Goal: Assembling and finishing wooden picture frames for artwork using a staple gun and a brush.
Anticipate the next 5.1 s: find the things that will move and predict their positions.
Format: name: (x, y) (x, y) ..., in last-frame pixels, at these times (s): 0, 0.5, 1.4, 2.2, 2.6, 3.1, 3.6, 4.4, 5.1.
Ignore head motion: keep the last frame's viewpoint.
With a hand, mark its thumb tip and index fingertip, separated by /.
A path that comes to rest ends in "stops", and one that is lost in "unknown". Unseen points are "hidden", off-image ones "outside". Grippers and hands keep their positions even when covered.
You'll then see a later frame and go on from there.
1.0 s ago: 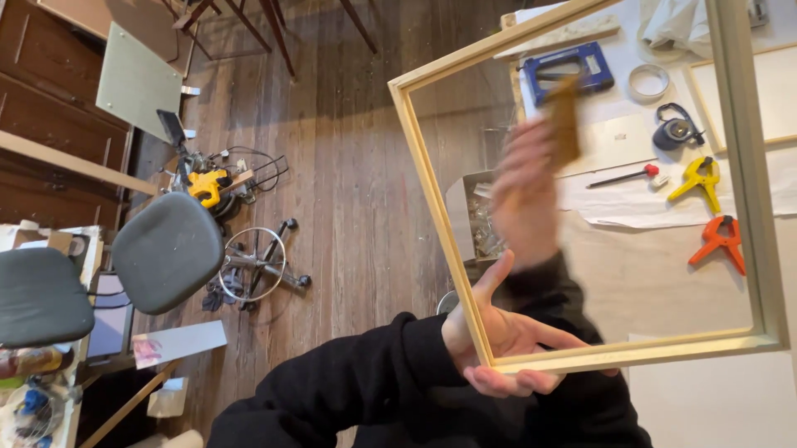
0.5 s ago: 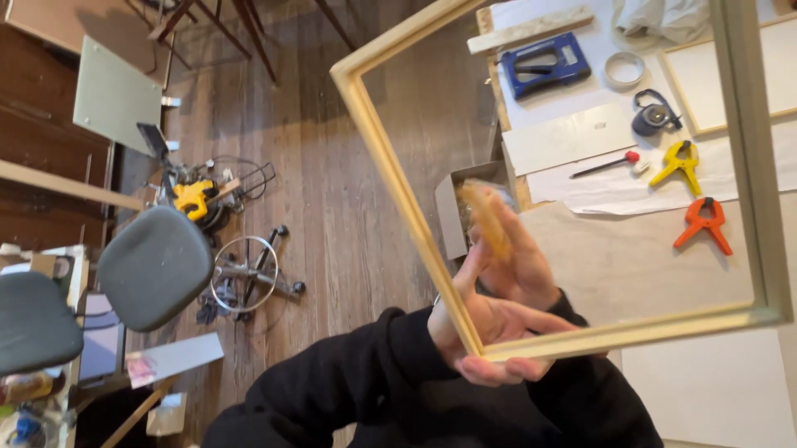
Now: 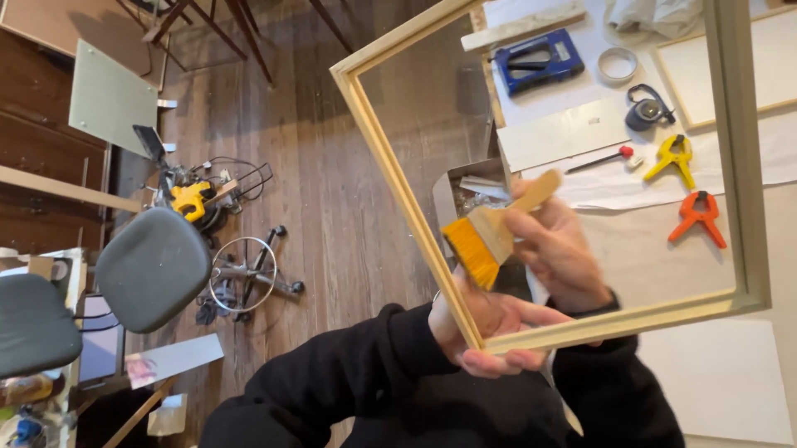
light wooden picture frame with glass: (563, 163) (532, 167) (522, 171) (493, 158) (454, 140) (478, 159) (488, 169) (567, 170) (540, 217)
flat wooden brush with yellow bristles: (494, 231) (521, 142) (501, 62) (525, 62) (689, 221) (653, 229) (657, 224) (771, 173) (643, 59)
left hand: (477, 239)/(559, 324) (479, 234)/(585, 325) (480, 239)/(592, 322) (471, 227)/(593, 291) (441, 211)/(567, 264) (462, 220)/(576, 256) (475, 228)/(582, 265) (386, 181)/(458, 257) (466, 258)/(551, 331)
right hand: (523, 216)/(519, 193) (564, 133)/(546, 122) (551, 53)/(531, 48) (559, 98)/(544, 67) (682, 215)/(679, 202) (674, 198)/(648, 180) (664, 190)/(649, 194) (772, 131)/(748, 134) (591, 56)/(580, 64)

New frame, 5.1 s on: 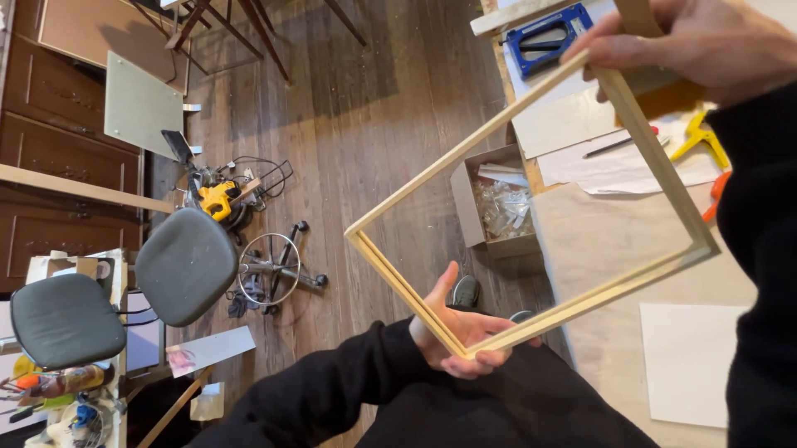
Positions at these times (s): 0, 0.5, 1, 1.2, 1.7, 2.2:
light wooden picture frame with glass: (529, 224) (510, 200) (538, 191) (544, 184) (531, 181) (479, 174)
flat wooden brush with yellow bristles: (649, 60) (562, 124) (481, 186) (477, 175) outside (603, 58)
left hand: (454, 259)/(535, 340) (434, 252)/(535, 324) (457, 242)/(562, 326) (460, 242)/(565, 328) (454, 244)/(556, 325) (423, 244)/(531, 312)

